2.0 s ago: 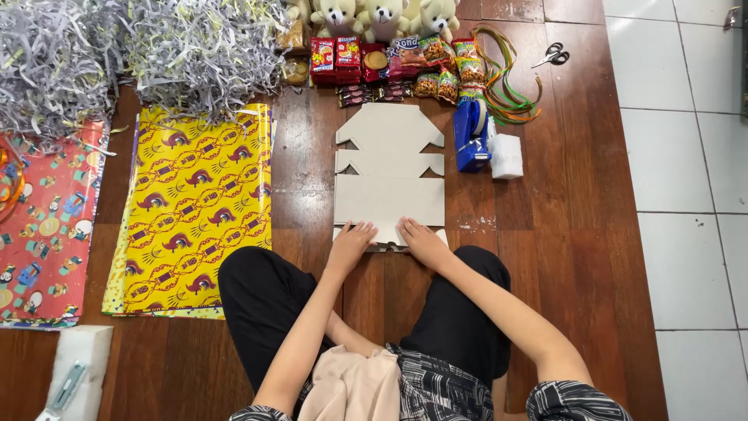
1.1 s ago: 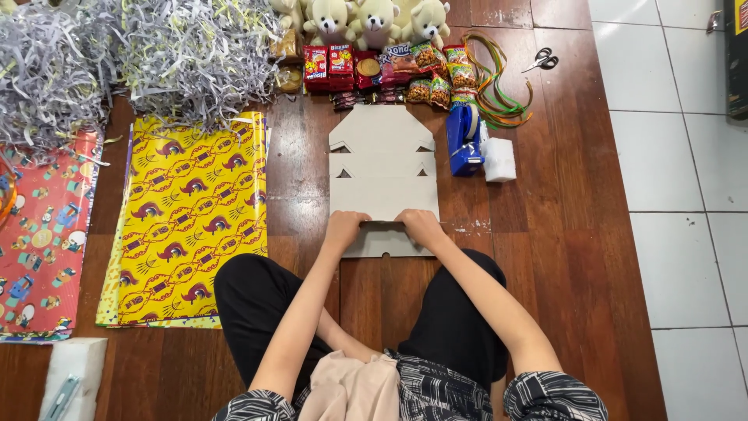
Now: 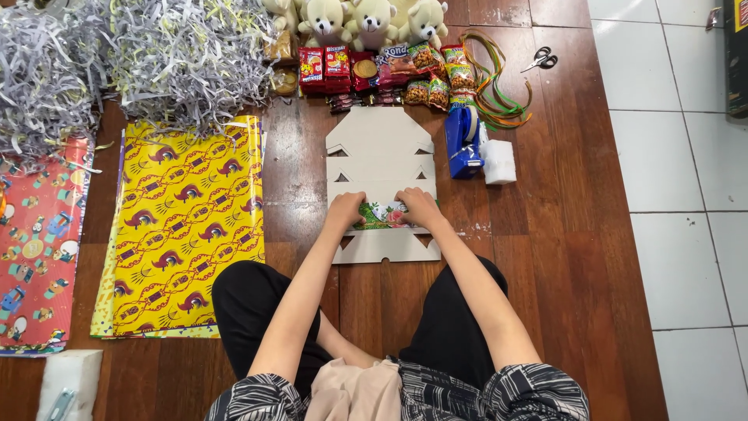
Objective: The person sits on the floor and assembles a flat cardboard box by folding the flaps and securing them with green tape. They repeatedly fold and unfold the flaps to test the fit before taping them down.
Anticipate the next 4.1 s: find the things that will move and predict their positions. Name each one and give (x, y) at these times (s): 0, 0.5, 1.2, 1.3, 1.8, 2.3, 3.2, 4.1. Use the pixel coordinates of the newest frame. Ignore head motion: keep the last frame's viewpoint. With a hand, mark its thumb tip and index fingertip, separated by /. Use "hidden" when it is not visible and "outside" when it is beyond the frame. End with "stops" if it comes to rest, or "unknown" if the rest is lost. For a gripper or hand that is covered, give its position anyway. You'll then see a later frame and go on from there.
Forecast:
left hand: (365, 223)/(363, 204) (362, 220)/(358, 188) (401, 239)/(389, 214) (389, 236)/(375, 213) (365, 226)/(364, 215) (367, 226)/(364, 212) (364, 226)/(363, 212) (389, 223)/(352, 197)
right hand: (398, 222)/(396, 202) (398, 221)/(399, 208) (398, 220)/(397, 208) (398, 219)/(397, 208) (384, 222)/(394, 204) (367, 231)/(381, 198) (405, 225)/(410, 194) (406, 224)/(408, 195)

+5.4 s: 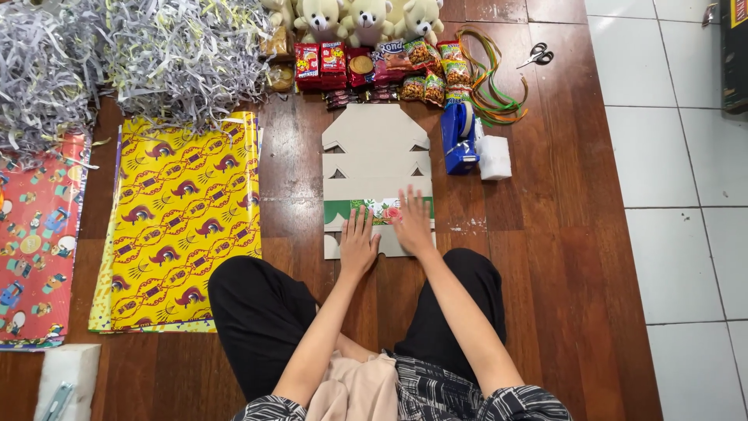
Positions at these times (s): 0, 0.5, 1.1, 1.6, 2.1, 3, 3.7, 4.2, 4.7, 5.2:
left hand: (380, 235)/(372, 210) (378, 236)/(372, 213) (375, 234)/(370, 211) (404, 216)/(388, 198) (393, 226)/(391, 204) (349, 213)/(335, 194) (344, 215)/(334, 196) (331, 217)/(337, 214) (387, 256)/(387, 228) (384, 248)/(386, 226)
right hand: (393, 217)/(398, 190) (372, 230)/(364, 212) (399, 215)/(408, 198) (403, 216)/(414, 196) (405, 215)/(414, 195) (407, 213)/(414, 199) (416, 210)/(420, 193) (420, 230)/(420, 225) (428, 233)/(427, 218) (425, 236)/(441, 221)

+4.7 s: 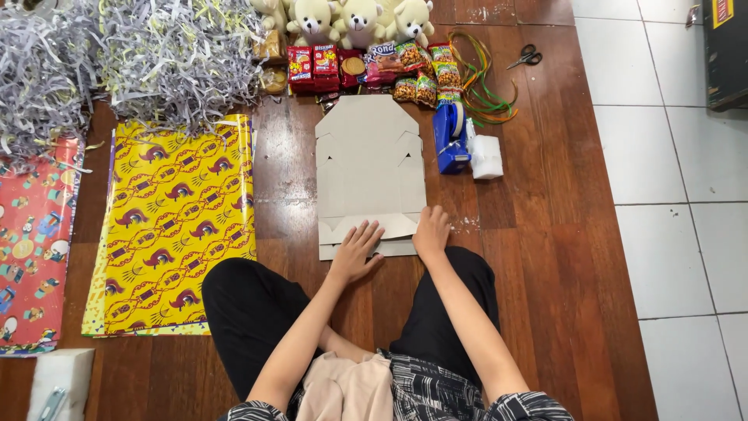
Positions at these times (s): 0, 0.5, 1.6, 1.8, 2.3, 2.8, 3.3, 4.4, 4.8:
left hand: (385, 256)/(384, 228) (381, 248)/(384, 226) (400, 246)/(402, 225) (401, 245)/(402, 225) (376, 237)/(382, 213) (384, 232)/(381, 209) (394, 238)/(394, 216) stops
right hand: (425, 233)/(424, 218) (422, 236)/(438, 221) (410, 230)/(414, 226) (404, 232)/(412, 221) (402, 236)/(397, 218) (398, 240)/(392, 224) (404, 208)/(408, 207) (398, 229)/(403, 230) (398, 224)/(401, 225)

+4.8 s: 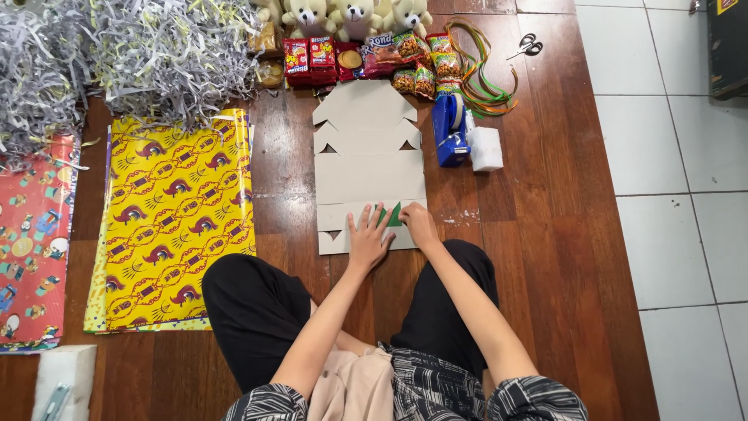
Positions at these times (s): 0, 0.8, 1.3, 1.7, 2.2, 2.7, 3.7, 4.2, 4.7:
right hand: (396, 217)/(400, 218) (397, 208)/(403, 209) (397, 220)/(401, 218) (399, 218)/(400, 209) (396, 240)/(399, 222) (405, 247)/(401, 226) (409, 218)/(400, 203) (405, 235)/(401, 224) (396, 228)/(394, 223)

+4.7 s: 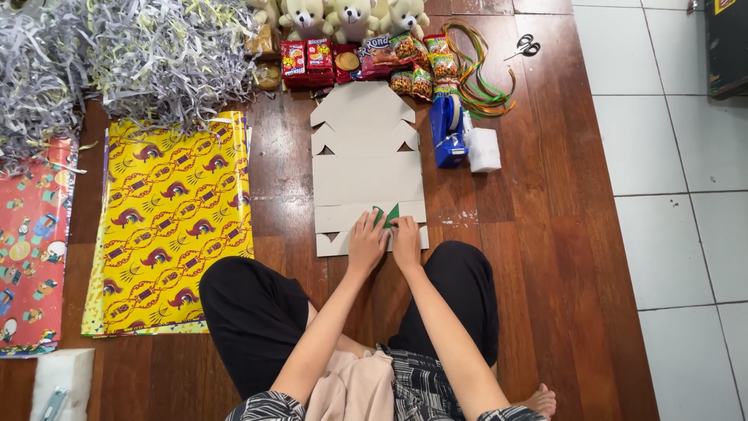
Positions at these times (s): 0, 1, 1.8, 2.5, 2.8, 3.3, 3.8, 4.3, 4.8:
left hand: (389, 231)/(386, 215) (382, 220)/(379, 209) (381, 221)/(378, 208) (382, 219)/(378, 207) (383, 219)/(378, 204) (368, 204)/(366, 201) (368, 207)/(371, 200) (326, 222)/(315, 215) (339, 218)/(340, 209)
right hand: (393, 229)/(391, 225) (396, 215)/(401, 216) (398, 205)/(404, 211) (399, 211)/(407, 208) (397, 240)/(398, 228) (370, 247)/(363, 223) (374, 231)/(402, 213) stops

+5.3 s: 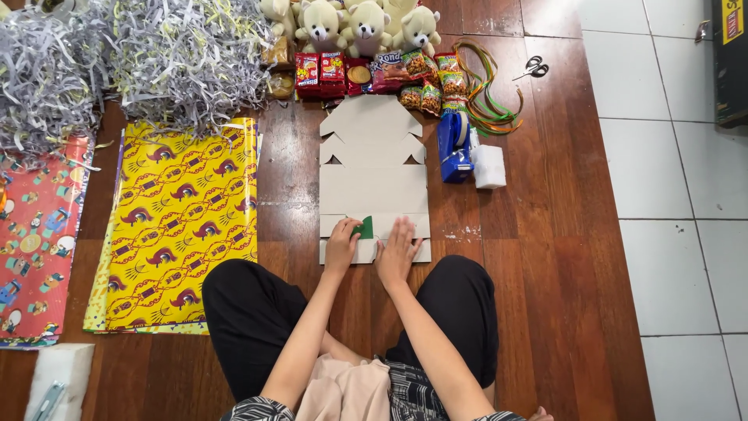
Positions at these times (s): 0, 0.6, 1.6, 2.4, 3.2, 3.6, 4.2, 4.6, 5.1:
left hand: (359, 233)/(361, 223) (363, 252)/(351, 232) (362, 258)/(354, 239) (352, 219)/(356, 203) (347, 218)/(353, 207) (347, 220)/(354, 206) (351, 224)/(355, 204) (350, 219)/(355, 204) (347, 215)/(355, 203)
right hand: (378, 241)/(398, 218) (375, 248)/(366, 225) (359, 231)/(348, 220) (360, 246)/(349, 227) (366, 251)/(349, 232) (360, 237)/(350, 220) (361, 259)/(350, 236) (366, 258)/(350, 238) (365, 238)/(350, 222)

